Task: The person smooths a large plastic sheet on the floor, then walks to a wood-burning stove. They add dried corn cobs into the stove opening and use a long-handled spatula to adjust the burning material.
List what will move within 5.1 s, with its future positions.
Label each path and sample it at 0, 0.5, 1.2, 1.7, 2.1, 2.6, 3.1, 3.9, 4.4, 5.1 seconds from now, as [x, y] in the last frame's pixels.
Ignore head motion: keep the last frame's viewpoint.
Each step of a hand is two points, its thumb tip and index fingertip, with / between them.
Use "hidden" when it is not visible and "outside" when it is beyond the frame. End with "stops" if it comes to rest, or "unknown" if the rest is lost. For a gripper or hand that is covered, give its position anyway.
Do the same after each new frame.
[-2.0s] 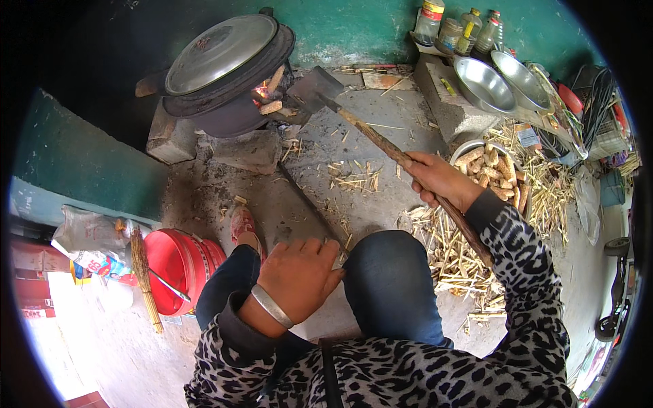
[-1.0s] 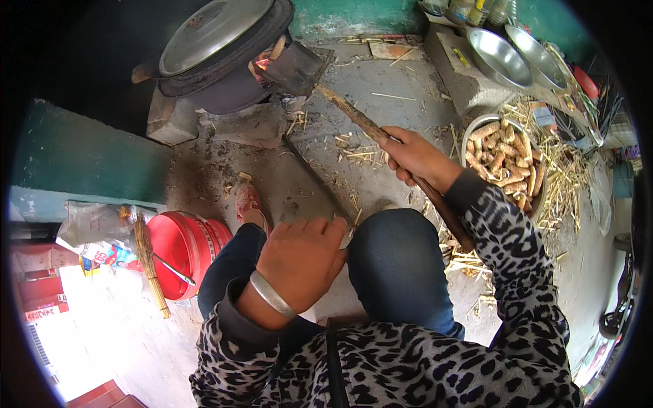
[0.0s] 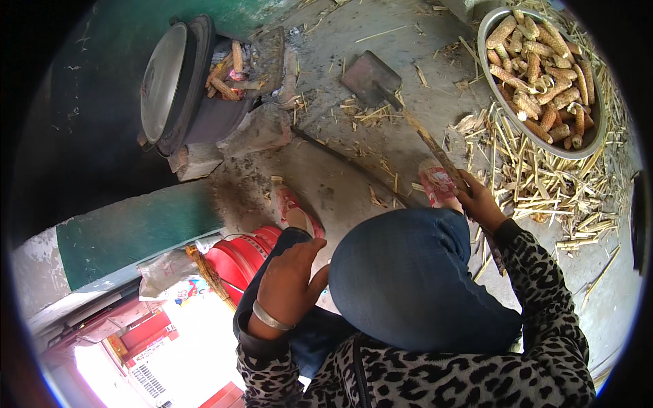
long-handled metal spatula with wooden handle: [424, 136] [425, 119] [368, 123] stops
blue plastic fly swatter: hidden hidden [250, 357] [283, 301] [286, 295] [292, 308] [277, 396] hidden [56, 345] [123, 236]
left hand: [331, 272]/[322, 242] [346, 263]/[333, 235] [314, 330]/[293, 322] [324, 279]/[331, 284] [333, 275]/[334, 284] [337, 283]/[341, 285] [334, 374]/[334, 370] [284, 384]/[268, 380] [254, 338]/[247, 334] [257, 335]/[252, 327]
right hand: [455, 191]/[458, 173] [469, 184]/[473, 171] [466, 149]/[442, 150] [332, 170]/[338, 136] [338, 153]/[343, 126] [328, 165]/[328, 139] [292, 293]/[275, 267] [243, 402]/[225, 387] [166, 332]/[151, 309] [164, 247]/[170, 242]

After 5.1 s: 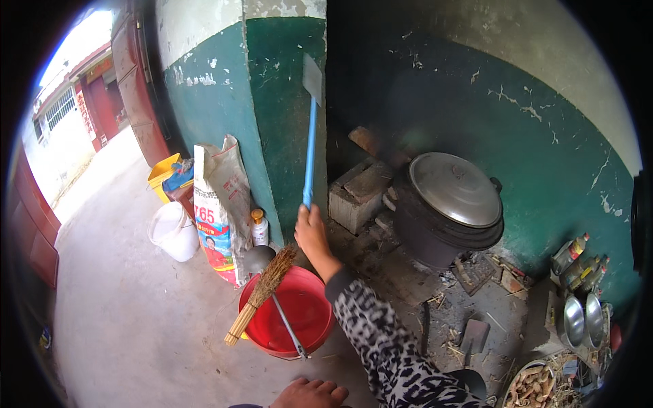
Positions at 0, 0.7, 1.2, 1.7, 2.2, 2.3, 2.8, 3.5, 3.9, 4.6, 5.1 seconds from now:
blue plastic fly swatter: [311, 138] [389, 243] [431, 258] [518, 254] [602, 260] [625, 257] hidden [639, 224] [566, 184] [417, 392] [194, 384]
left hand: outside/[341, 398] outside outside outside outside outside outside outside outside outside outside
right hand: [300, 205]/[301, 210] [377, 325]/[354, 320] [402, 350]/[379, 343] [427, 356]/[413, 334] [425, 384]/[425, 348] [423, 391]/[424, 353] outside/[413, 365] [423, 401]/[421, 361] [393, 395]/[387, 365] outside/[370, 401] outside

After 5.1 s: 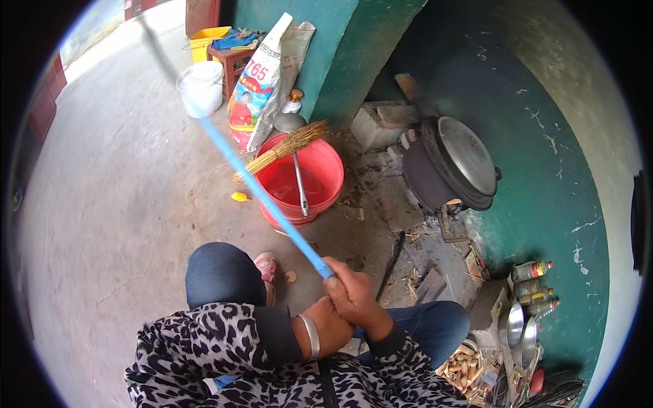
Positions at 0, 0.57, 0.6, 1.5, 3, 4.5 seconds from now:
blue plastic fly swatter: [235, 161] [245, 274] [255, 282] [265, 284] [358, 80] [621, 179]
left hand: [349, 331]/[350, 326] [326, 343]/[326, 335] [326, 343]/[326, 335] [341, 348]/[340, 340] [367, 358]/[365, 352] [363, 363]/[358, 346]
right hand: [325, 280]/[320, 259] [284, 297]/[286, 292] [284, 298]/[288, 294] [292, 299]/[295, 294] [349, 258]/[332, 243] [489, 276]/[477, 244]

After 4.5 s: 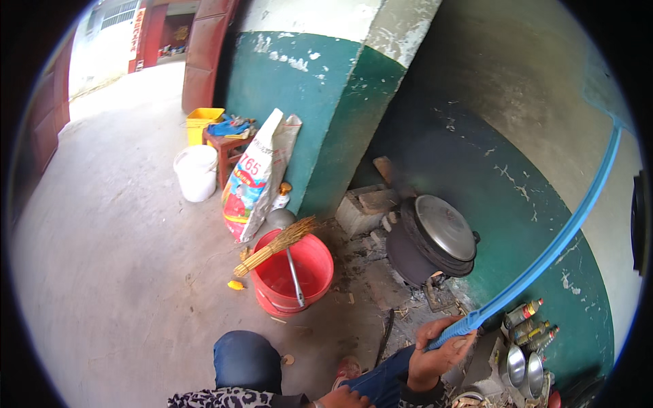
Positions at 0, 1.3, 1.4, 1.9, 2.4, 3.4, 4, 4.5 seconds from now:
blue plastic fly swatter: [576, 221] [540, 172] [516, 135] [262, 124] [291, 104] [344, 218] [425, 267] [507, 313]
left hand: outside outside outside [364, 406]/[367, 398] outside/[375, 401] [375, 403]/[373, 395] [371, 391]/[383, 374] [357, 311]/[354, 309]
right hand: [467, 338]/[456, 315] [430, 345]/[430, 312] [418, 334]/[426, 297] [290, 137]/[295, 137] [346, 156]/[345, 139] [387, 332]/[399, 314] [417, 359]/[436, 340] [469, 389]/[486, 380]

